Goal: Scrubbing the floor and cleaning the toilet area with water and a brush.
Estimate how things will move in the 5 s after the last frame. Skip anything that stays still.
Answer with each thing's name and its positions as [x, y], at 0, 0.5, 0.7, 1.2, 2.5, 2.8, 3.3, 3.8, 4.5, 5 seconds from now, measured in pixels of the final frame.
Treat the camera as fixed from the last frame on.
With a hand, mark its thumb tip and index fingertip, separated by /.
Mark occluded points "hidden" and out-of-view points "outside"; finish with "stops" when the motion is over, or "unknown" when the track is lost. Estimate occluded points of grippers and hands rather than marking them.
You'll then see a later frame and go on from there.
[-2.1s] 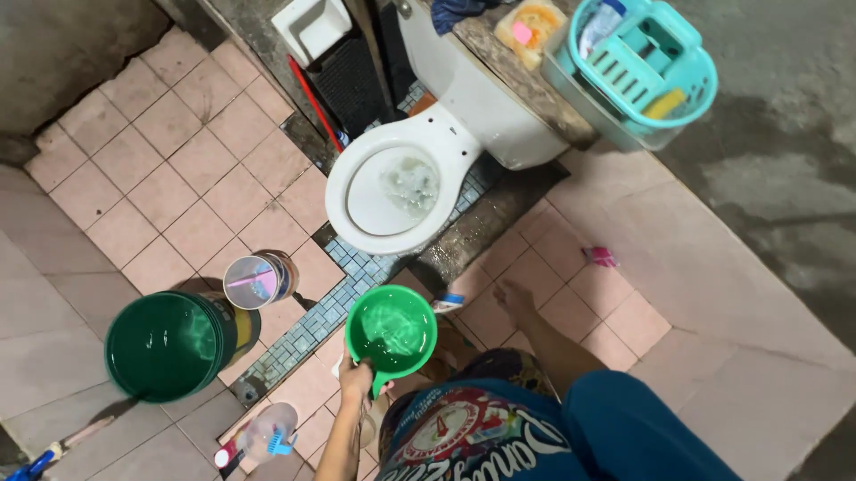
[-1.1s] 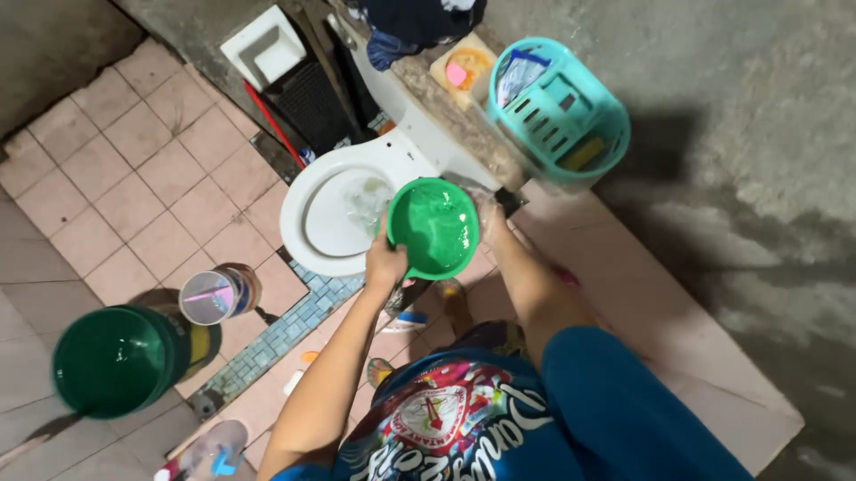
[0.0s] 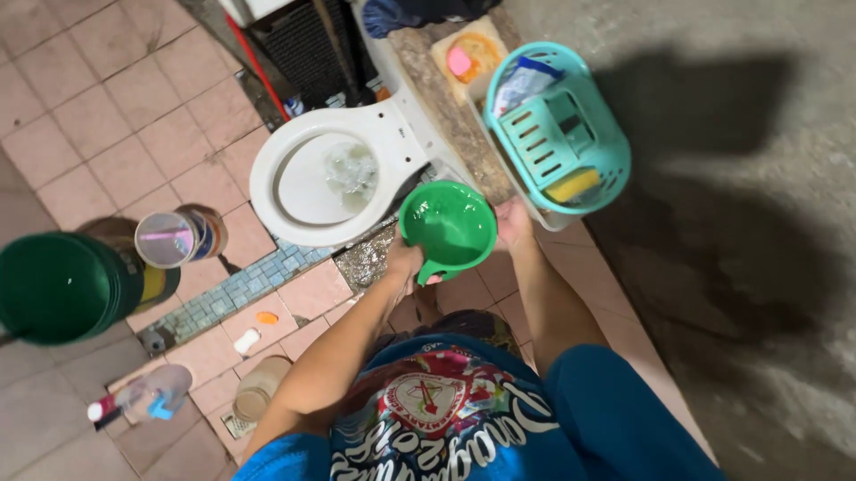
green plastic water dipper: [447, 227] [388, 179] [383, 141] [347, 137] [311, 52] [322, 110] [337, 120] [350, 229] [388, 259] [326, 300]
left hand: [426, 244]/[417, 219] [380, 194]/[350, 158] [369, 161]/[337, 120] [347, 148]/[314, 119] [296, 78]/[258, 49] [321, 131]/[293, 87] [343, 149]/[323, 102] [352, 251]/[323, 223] [390, 275]/[362, 253] [329, 312]/[302, 309]
right hand: [511, 194]/[505, 199] [434, 165]/[420, 170] [434, 131]/[411, 135] [428, 107]/[413, 106] [406, 115]/[390, 120] [401, 120]/[392, 123] [403, 123]/[398, 127] [416, 205]/[417, 214] [436, 229]/[435, 237] [403, 242]/[399, 247]

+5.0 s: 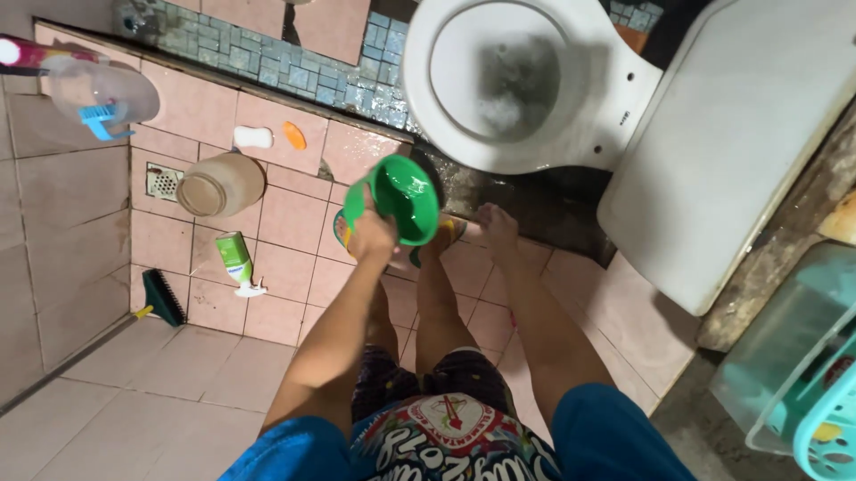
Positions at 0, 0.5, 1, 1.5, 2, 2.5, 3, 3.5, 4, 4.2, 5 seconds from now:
green plastic water dipper: [395, 202] [372, 156] [343, 134] [365, 74] [332, 161] [401, 248] [498, 197] [500, 215] [548, 203] [533, 223] [537, 199]
left hand: [388, 217]/[360, 183] [366, 169]/[358, 128] [348, 145]/[325, 109] [368, 94]/[340, 60] [318, 188]/[291, 159] [381, 248]/[373, 236] [476, 210]/[473, 205] [481, 207]/[485, 205] [526, 208]/[530, 210] [514, 225]/[508, 226] [516, 197]/[517, 203]
right hand: [495, 203]/[485, 201] [468, 195]/[457, 199] [459, 198]/[450, 201] [454, 210]/[445, 212] [446, 221]/[439, 223] [477, 248]/[471, 258] [519, 292]/[513, 287] [510, 305]/[504, 301] [526, 297]/[517, 291] [565, 265]/[552, 253] [567, 245]/[573, 235]

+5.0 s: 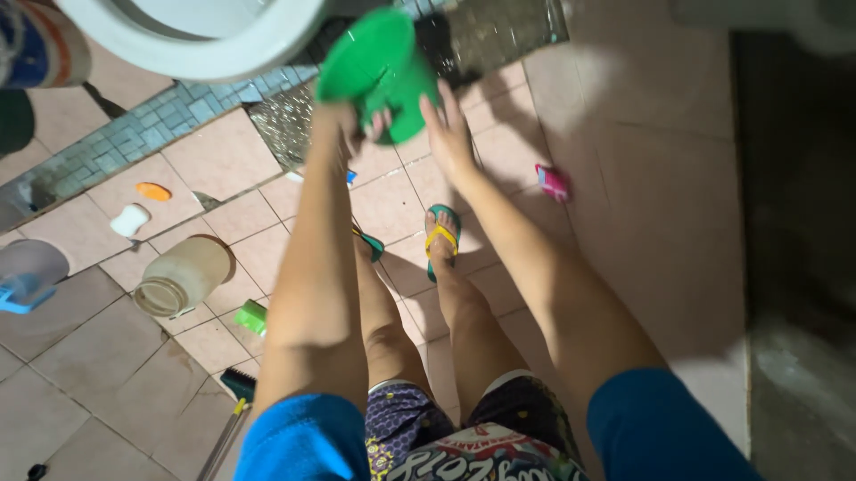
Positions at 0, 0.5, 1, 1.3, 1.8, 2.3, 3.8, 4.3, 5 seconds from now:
green plastic water dipper: [377, 77] [290, 179] [190, 159] [53, 132] outside [66, 230] outside outside outside
left hand: [349, 98]/[362, 102] [268, 182]/[254, 186] [179, 169]/[150, 163] [106, 171]/[58, 142] [6, 135]/outside [86, 256]/[96, 240] outside outside outside
right hand: [424, 100]/[438, 80] [403, 214]/[414, 201] [356, 183]/[363, 168] [319, 178]/[326, 166] [238, 136]/[247, 126] [249, 131]/[261, 132] [93, 117]/[96, 114] outside outside

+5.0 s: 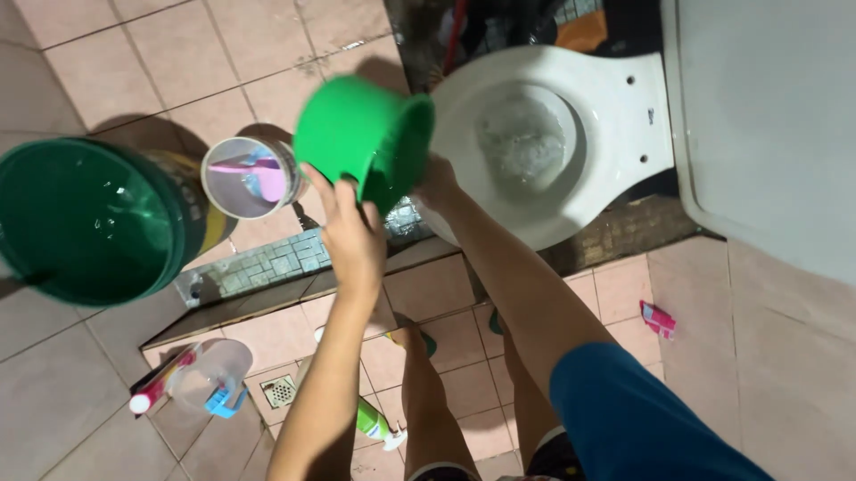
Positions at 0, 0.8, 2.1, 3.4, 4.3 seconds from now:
green plastic water dipper: [364, 142] [597, 57] [429, 129] [287, 383] [283, 387]
left hand: [364, 203]/[352, 185] [583, 100]/[603, 75] [422, 202]/[423, 195] [301, 425]/[270, 423] [298, 429]/[267, 421]
right hand: [405, 179]/[408, 168] [610, 70]/[591, 55] [454, 168]/[462, 181] [468, 339]/[491, 304] [476, 337]/[507, 301]

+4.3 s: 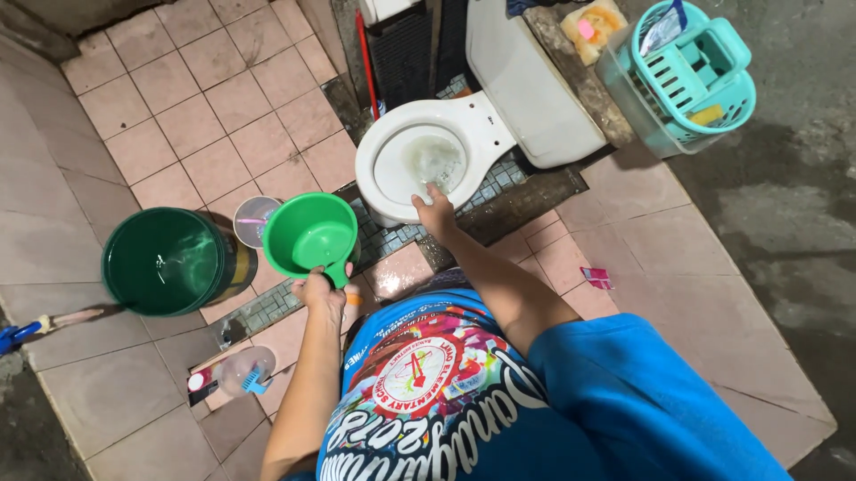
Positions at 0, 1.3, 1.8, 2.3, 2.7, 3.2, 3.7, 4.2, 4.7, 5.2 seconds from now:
green plastic water dipper: [310, 237] [319, 252] [264, 271] [173, 248] [198, 260] [185, 234] [325, 143] [502, 42] [437, 62] outside
left hand: [322, 262]/[304, 266] [329, 275]/[313, 282] [278, 296]/[264, 308] [190, 261]/[173, 260] [204, 259]/[197, 255] [185, 259]/[172, 260] [317, 171]/[304, 160] [485, 72]/[478, 59] [438, 84]/[423, 70] outside
right hand: [412, 197]/[429, 182] [416, 217]/[429, 205] [397, 234]/[404, 238] [320, 227]/[323, 215] [350, 245]/[348, 240] [352, 237]/[351, 226] [402, 143]/[398, 147] [529, 77]/[524, 82] [501, 76]/[498, 79] [475, 55]/[478, 56]

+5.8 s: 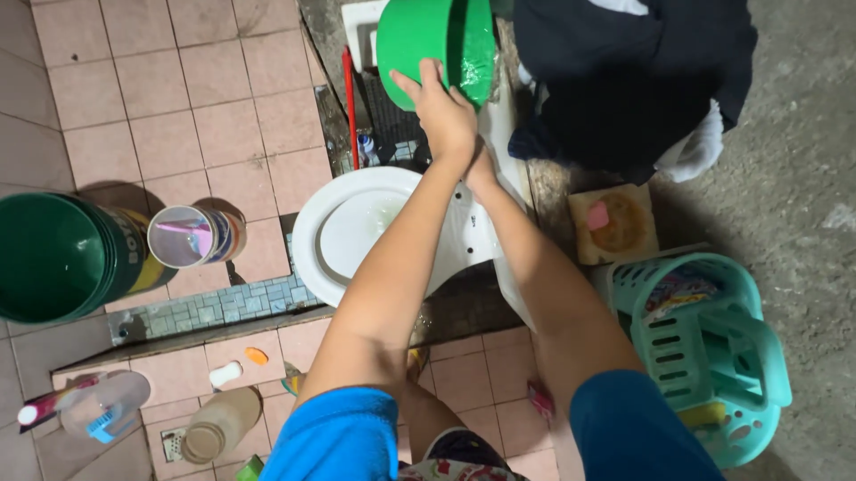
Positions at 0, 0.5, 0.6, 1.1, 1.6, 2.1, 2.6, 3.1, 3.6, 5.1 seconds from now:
green plastic water dipper: [437, 48] [419, 138] [426, 156] [410, 298] outside outside outside outside outside outside
long-handled green floor brush: [123, 477] [123, 477] [123, 477] [123, 477] [123, 477] [123, 477] [123, 477] [123, 477] [123, 477] outside
left hand: [450, 93]/[438, 67] [424, 182]/[409, 165] [427, 208]/[419, 189] [394, 337]/[380, 326] outside outside outside outside outside outside
right hand: [448, 147]/[455, 138] [453, 184]/[450, 171] [462, 195]/[456, 186] [461, 275]/[455, 275] [399, 416]/[390, 415] outside outside outside outside outside

